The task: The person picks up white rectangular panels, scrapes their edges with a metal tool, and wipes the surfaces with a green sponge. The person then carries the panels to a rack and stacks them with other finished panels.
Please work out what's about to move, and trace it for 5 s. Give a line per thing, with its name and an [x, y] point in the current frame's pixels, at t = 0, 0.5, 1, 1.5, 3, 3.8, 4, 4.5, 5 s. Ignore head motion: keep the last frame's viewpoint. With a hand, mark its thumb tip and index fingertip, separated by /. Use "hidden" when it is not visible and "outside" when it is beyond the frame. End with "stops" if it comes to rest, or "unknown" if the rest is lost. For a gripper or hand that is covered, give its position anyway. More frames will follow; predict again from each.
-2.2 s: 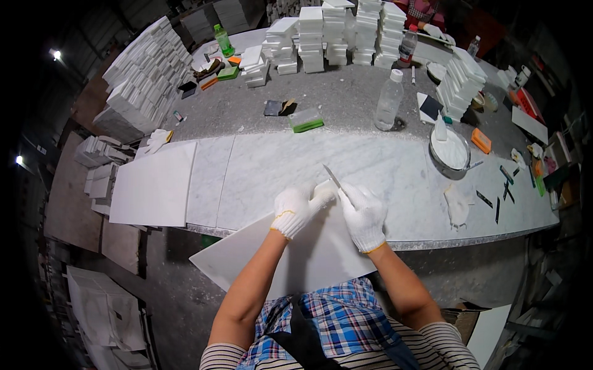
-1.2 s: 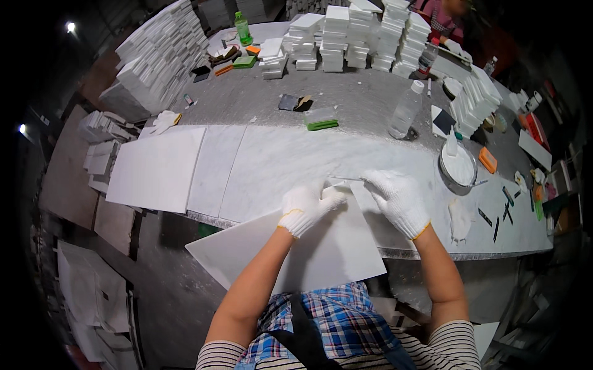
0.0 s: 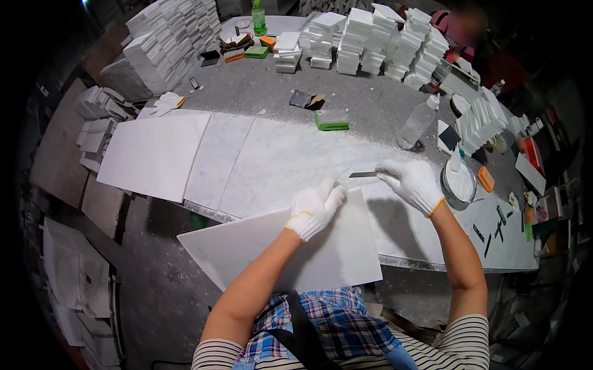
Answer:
metal scraper blade: [365, 175] [331, 191] [345, 190] [353, 180] [358, 179] [356, 182] [357, 189] [366, 200] [362, 210]
left hand: [344, 193]/[337, 188] [337, 217]/[309, 209] [335, 218]/[307, 211] [335, 218]/[308, 211] [327, 215]/[301, 207] stops
right hand: [380, 178]/[381, 173] [345, 184]/[339, 185] [360, 187]/[349, 188] [366, 176]/[355, 176] [361, 188]/[355, 191] [355, 188]/[351, 191] [356, 194]/[350, 199] [367, 206]/[362, 210] [362, 213]/[357, 217]

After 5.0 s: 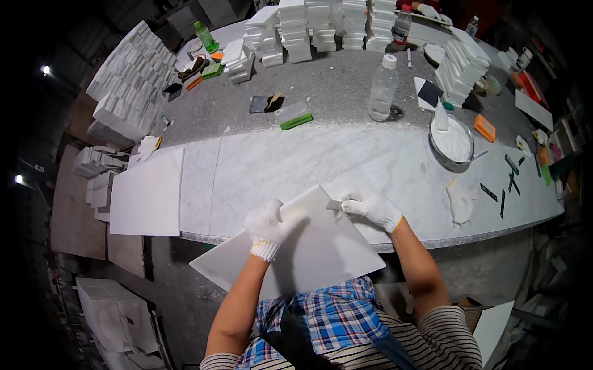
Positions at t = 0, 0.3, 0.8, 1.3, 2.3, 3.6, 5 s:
large white marble panel: [291, 253] [292, 254] [290, 253] [294, 253] [289, 255] [288, 254] [279, 261]
metal scraper blade: [335, 205] [351, 198] [341, 210] [446, 148] [454, 151] stops
green sponge block: [295, 117] [295, 117] [295, 117] [295, 117] [295, 117] [295, 117] [329, 169]
white rag: [460, 200] [460, 200] [460, 200] [460, 200] [455, 196] [394, 169] [322, 215]
right hand: [342, 206]/[339, 210] [359, 202]/[353, 207] [349, 210]/[346, 213] [448, 160]/[450, 156] [451, 195]/[462, 181] [383, 163]/[387, 146] [339, 181]/[339, 156]

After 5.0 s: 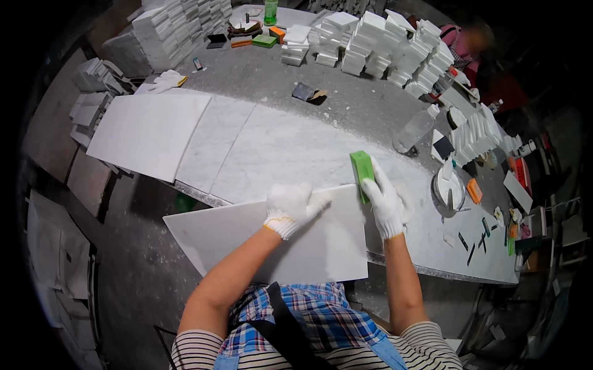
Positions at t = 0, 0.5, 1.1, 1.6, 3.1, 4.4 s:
green sponge block: [363, 174] [370, 205] [370, 227] [370, 214] [368, 210] [331, 167]
right hand: [367, 187]/[370, 167] [383, 190]/[389, 179] [379, 229]/[383, 209] [367, 222]/[376, 200] [359, 222]/[374, 201] [327, 173]/[333, 165]

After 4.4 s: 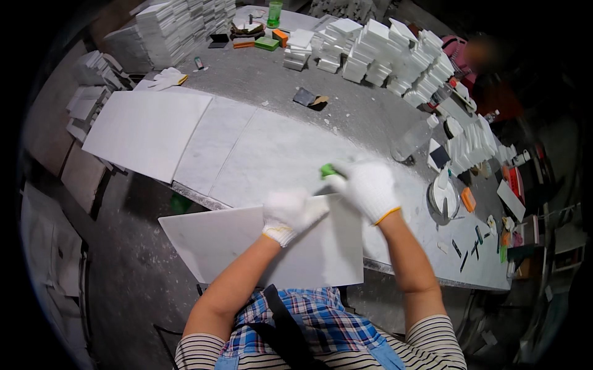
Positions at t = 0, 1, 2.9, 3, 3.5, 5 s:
large white marble panel: [278, 247] [278, 246] [280, 247] [278, 248] [279, 247] [253, 244]
green sponge block: [333, 174] [380, 172] [368, 220] [365, 195] [376, 181] [375, 191]
left hand: [322, 205]/[304, 201] [288, 201]/[284, 186] [287, 202]/[285, 194] [289, 201]/[285, 197] [289, 200]/[283, 201] [296, 198]/[288, 201]
right hand: [329, 180]/[334, 172] [371, 184]/[376, 169] [358, 226]/[374, 209] [355, 210]/[372, 191] [369, 191]/[382, 174] [358, 188]/[373, 172]

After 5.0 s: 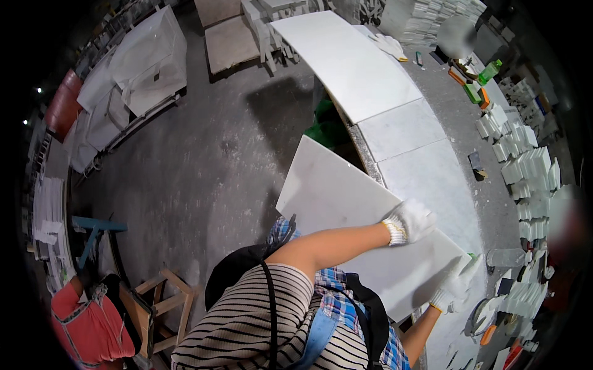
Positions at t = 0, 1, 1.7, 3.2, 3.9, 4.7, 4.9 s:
large white marble panel: [366, 227] [371, 231] [366, 235] [373, 239] [367, 234] [388, 227] [385, 226]
left hand: [433, 227]/[425, 223] [358, 160]/[349, 157] outside unknown
right hand: [467, 258]/[480, 256] [459, 264]/[451, 264] [457, 263]/[453, 263] [455, 261]/[447, 261] [453, 271]/[448, 271] [481, 258]/[472, 262] [479, 256]/[473, 259]

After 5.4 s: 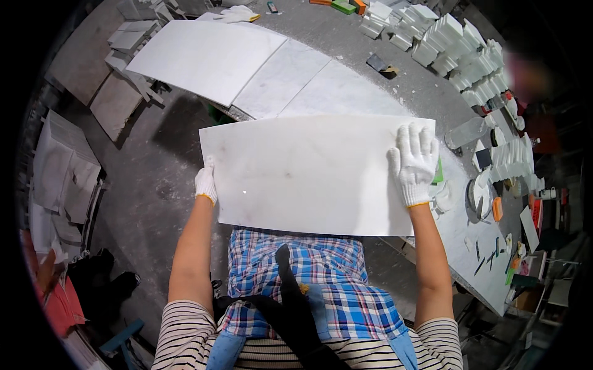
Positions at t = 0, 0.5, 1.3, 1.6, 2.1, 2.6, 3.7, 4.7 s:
large white marble panel: [313, 173] [314, 172] [314, 168] [315, 166] [315, 172] [273, 180] [129, 221] [73, 239]
left hand: [210, 157]/[215, 166] [208, 158]/[213, 167] [209, 153]/[214, 163] [210, 152]/[213, 163] [216, 157]/[221, 167] [177, 199]/[189, 198] [147, 327]/[158, 322] [99, 317]/[107, 312]
right hand: [395, 148]/[404, 128] [335, 210]/[340, 185] [364, 161]/[380, 137] [314, 223]/[315, 198] [434, 150]/[436, 146] [389, 114]/[383, 124] [107, 130]/[120, 134] [55, 175]/[61, 175]

